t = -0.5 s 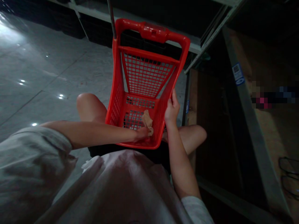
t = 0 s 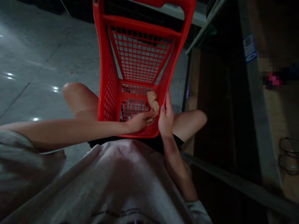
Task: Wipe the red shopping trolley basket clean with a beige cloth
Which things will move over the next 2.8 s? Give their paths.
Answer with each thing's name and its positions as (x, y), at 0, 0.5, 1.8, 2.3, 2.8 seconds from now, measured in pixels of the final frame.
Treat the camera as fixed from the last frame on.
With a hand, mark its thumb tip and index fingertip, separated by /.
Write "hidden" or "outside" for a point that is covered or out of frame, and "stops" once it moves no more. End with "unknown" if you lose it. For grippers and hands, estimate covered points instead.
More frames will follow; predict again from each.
beige cloth: (152, 105) (155, 113) (148, 127) (133, 124) (122, 123)
left hand: (152, 122)/(159, 120) (153, 118)/(163, 115) (142, 133)/(152, 135) (128, 133)/(140, 136) (104, 125)/(110, 128)
right hand: (164, 105)/(168, 91) (167, 102)/(168, 89) (165, 103)/(164, 90) (164, 103)/(163, 87) (135, 119)/(128, 115)

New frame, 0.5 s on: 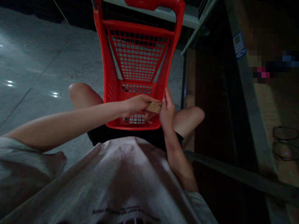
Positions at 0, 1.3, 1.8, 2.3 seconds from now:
beige cloth: (154, 109) (148, 123) (134, 120) (123, 120)
left hand: (152, 113)/(161, 111) (143, 128)/(152, 130) (129, 128)/(141, 131) (106, 123)/(111, 125)
right hand: (164, 98)/(164, 86) (163, 99)/(161, 87) (162, 99)/(160, 84) (135, 116)/(129, 113)

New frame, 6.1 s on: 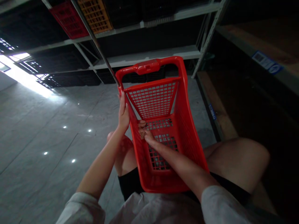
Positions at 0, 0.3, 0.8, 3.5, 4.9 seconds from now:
red shopping trolley: (158, 119) (161, 120) (168, 122) (167, 125) (166, 122)
beige cloth: (143, 129) (135, 109) (140, 116) (150, 148) (156, 160)
left hand: (127, 104)/(123, 92) (131, 104)/(129, 92) (136, 108)/(134, 96) (141, 122)/(137, 108) (141, 118)/(138, 105)
right hand: (138, 129)/(136, 127) (134, 107)/(131, 99) (136, 108)/(134, 104) (145, 132)/(144, 130) (143, 153)/(143, 151)

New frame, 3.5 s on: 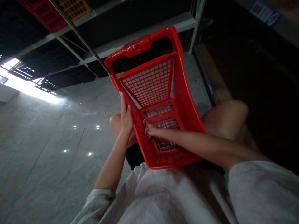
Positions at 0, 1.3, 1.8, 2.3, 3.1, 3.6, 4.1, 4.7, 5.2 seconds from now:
red shopping trolley: (156, 105) (156, 103) (154, 102) (153, 101) (145, 103) (141, 101) (141, 98) (146, 93) (146, 95)
beige cloth: (147, 129) (153, 138) (147, 141) (148, 143) (146, 126) (154, 127) (170, 122) (141, 107) (191, 103)
left hand: (131, 105)/(124, 93) (131, 102)/(126, 90) (129, 100)/(125, 89) (129, 100)/(126, 89) (122, 103)/(118, 93) (128, 106)/(120, 94) (121, 103)/(121, 108) (128, 98)/(128, 104) (128, 97)/(127, 103)
right hand: (139, 115)/(139, 114) (140, 134)/(140, 132) (141, 137)/(141, 133) (145, 145)/(146, 143) (143, 125)/(139, 122) (160, 130)/(150, 122) (176, 125)/(170, 116) (141, 110)/(136, 100) (200, 107)/(195, 102)

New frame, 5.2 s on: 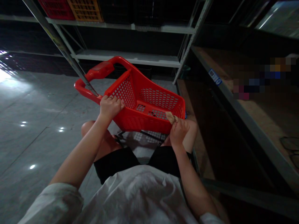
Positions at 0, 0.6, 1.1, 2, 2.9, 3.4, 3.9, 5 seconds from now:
red shopping trolley: (138, 103) (144, 102) (149, 97) (156, 93) (156, 92) (155, 93) (155, 90) (147, 96)
beige cloth: (171, 118) (163, 112) (148, 116) (167, 116) (150, 107) (148, 104) (145, 101) (177, 107)
left hand: (122, 100)/(119, 106) (128, 104)/(125, 105) (128, 101)/(133, 99) (137, 91)/(130, 95) (139, 91)/(131, 95) (138, 90)/(130, 95) (133, 92)/(124, 96) (124, 93)/(116, 97)
right hand: (177, 122)/(174, 117) (165, 114)/(162, 110) (143, 109)/(142, 105) (162, 117)/(167, 111) (146, 107)/(149, 103) unknown

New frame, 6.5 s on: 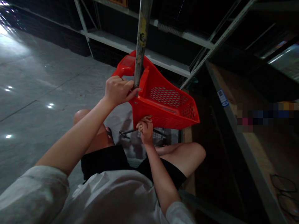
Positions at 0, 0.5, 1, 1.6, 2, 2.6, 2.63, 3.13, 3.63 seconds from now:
red shopping trolley: (156, 100) (155, 96) (155, 97) (150, 96) (144, 93) (138, 85) (138, 83) (130, 82) (137, 86)
beige cloth: (144, 123) (157, 127) (161, 127) (185, 121) (155, 120) (148, 114) (148, 115) (148, 109) (122, 112)
left hand: (137, 91)/(130, 89) (162, 110)/(161, 108) (155, 108)/(155, 109) (152, 104)/(145, 103) (158, 110)/(150, 112) (152, 101)/(146, 104) (153, 102)/(147, 105) (134, 103)/(132, 106) (122, 97)/(120, 100)
right hand: (143, 125)/(141, 122) (150, 121)/(154, 115) (158, 125)/(156, 122) (188, 125)/(184, 121) (157, 124)/(155, 120) (151, 115)/(149, 112) (148, 114)/(147, 111) (153, 110)/(150, 109) (126, 115)/(124, 109)

